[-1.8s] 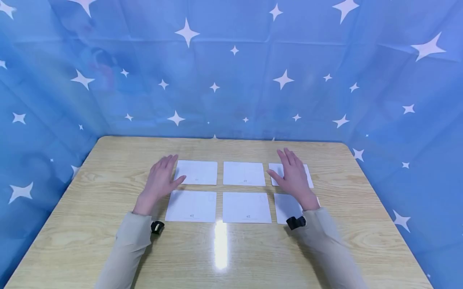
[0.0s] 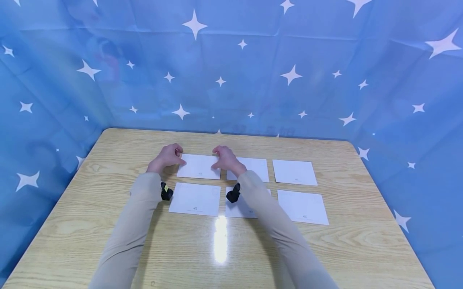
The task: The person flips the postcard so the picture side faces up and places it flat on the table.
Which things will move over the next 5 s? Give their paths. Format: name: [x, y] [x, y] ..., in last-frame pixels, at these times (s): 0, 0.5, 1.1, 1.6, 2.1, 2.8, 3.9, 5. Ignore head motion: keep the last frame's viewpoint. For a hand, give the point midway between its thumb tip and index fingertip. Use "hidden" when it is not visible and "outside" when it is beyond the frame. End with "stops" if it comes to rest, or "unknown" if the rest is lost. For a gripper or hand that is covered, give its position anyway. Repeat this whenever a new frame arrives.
red postcard with large characters and white back: [200, 166] [200, 166] [199, 165] [198, 159] [198, 158] [199, 157] [199, 162] [200, 166]
right hand: [217, 160] [218, 161] [225, 159] [224, 158] [224, 156] [223, 157] [220, 165] [221, 169]

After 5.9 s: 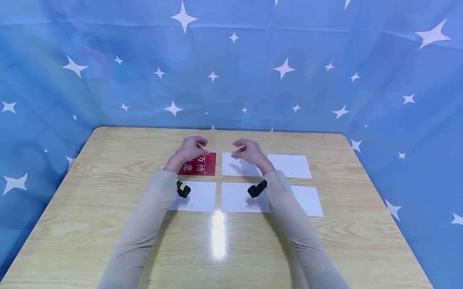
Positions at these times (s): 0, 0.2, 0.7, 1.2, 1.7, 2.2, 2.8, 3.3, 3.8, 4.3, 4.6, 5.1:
red postcard with small text and white back: [242, 165] [242, 165] [242, 165] [242, 165] [242, 165] [243, 164] [243, 162] [244, 158] stops
left hand: [214, 147] [223, 148] [235, 153] [235, 156] [235, 159] [235, 159] [235, 155] stops
right hand: [238, 149] [246, 148] [257, 152] [260, 156] [261, 160] [260, 159] [264, 158] [269, 157] [269, 154] [269, 155] [269, 156] [268, 159]

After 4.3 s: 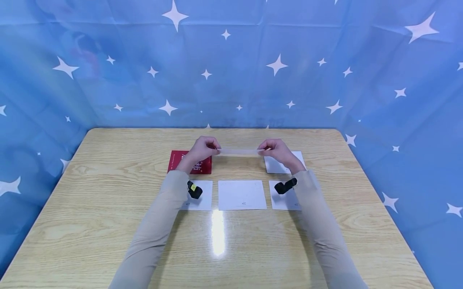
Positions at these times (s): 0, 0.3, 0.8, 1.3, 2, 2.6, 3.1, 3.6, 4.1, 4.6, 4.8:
red postcard with small text and white back: [239, 152] [240, 152] [239, 155] [240, 158] stops
left hand: [226, 150] [225, 151] [227, 153] [228, 156] [229, 158] [230, 164] [234, 156] [262, 147] [274, 155] stops
right hand: [264, 152] [264, 153] [263, 156] [261, 160] [260, 161] [259, 162] [269, 153] [294, 149] [302, 153] [301, 155] [301, 157]

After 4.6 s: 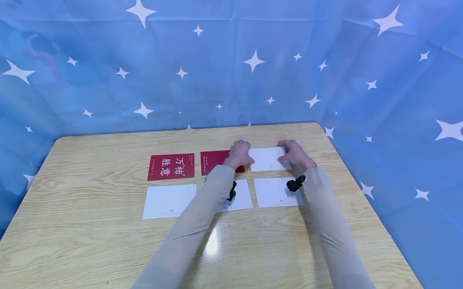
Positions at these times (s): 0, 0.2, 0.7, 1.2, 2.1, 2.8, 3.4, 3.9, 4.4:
blue postcard with white back: [269, 159] [268, 159] [270, 158] [271, 154] [271, 149] [271, 153] [270, 156] [270, 159] [269, 160]
right hand: [284, 151] [284, 153] [288, 152] [297, 154] [297, 149] [294, 154] [290, 158] stops

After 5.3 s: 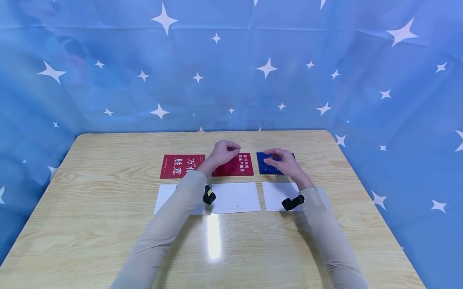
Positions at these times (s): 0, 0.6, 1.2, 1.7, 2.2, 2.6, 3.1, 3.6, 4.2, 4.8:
white postcard with dark red characters: [180, 199] [180, 199] [180, 199] [180, 199] [180, 199] [180, 199] [180, 199] [180, 197] [176, 193] [174, 190]
left hand: [246, 149] [228, 154] [203, 165] [180, 178] [167, 187] [167, 191] [167, 191] [166, 190] [159, 189] [153, 192]
right hand: [270, 156] [245, 162] [217, 178] [206, 185] [202, 189] [205, 193] [206, 193] [205, 191] [204, 189] [201, 189]

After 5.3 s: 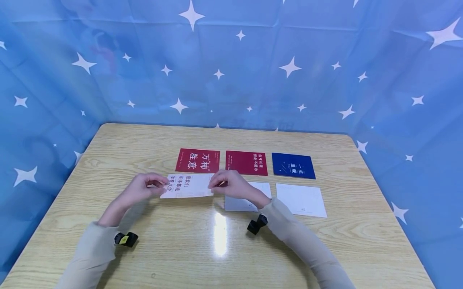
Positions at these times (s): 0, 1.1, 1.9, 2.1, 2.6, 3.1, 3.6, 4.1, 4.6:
left hand: [171, 187] [173, 190] [176, 184] [185, 182] [207, 179] [231, 182] [240, 185] [239, 187] [239, 189]
right hand: [216, 190] [214, 200] [214, 192] [220, 188] [240, 182] [255, 181] [261, 186] [262, 191] [262, 191]

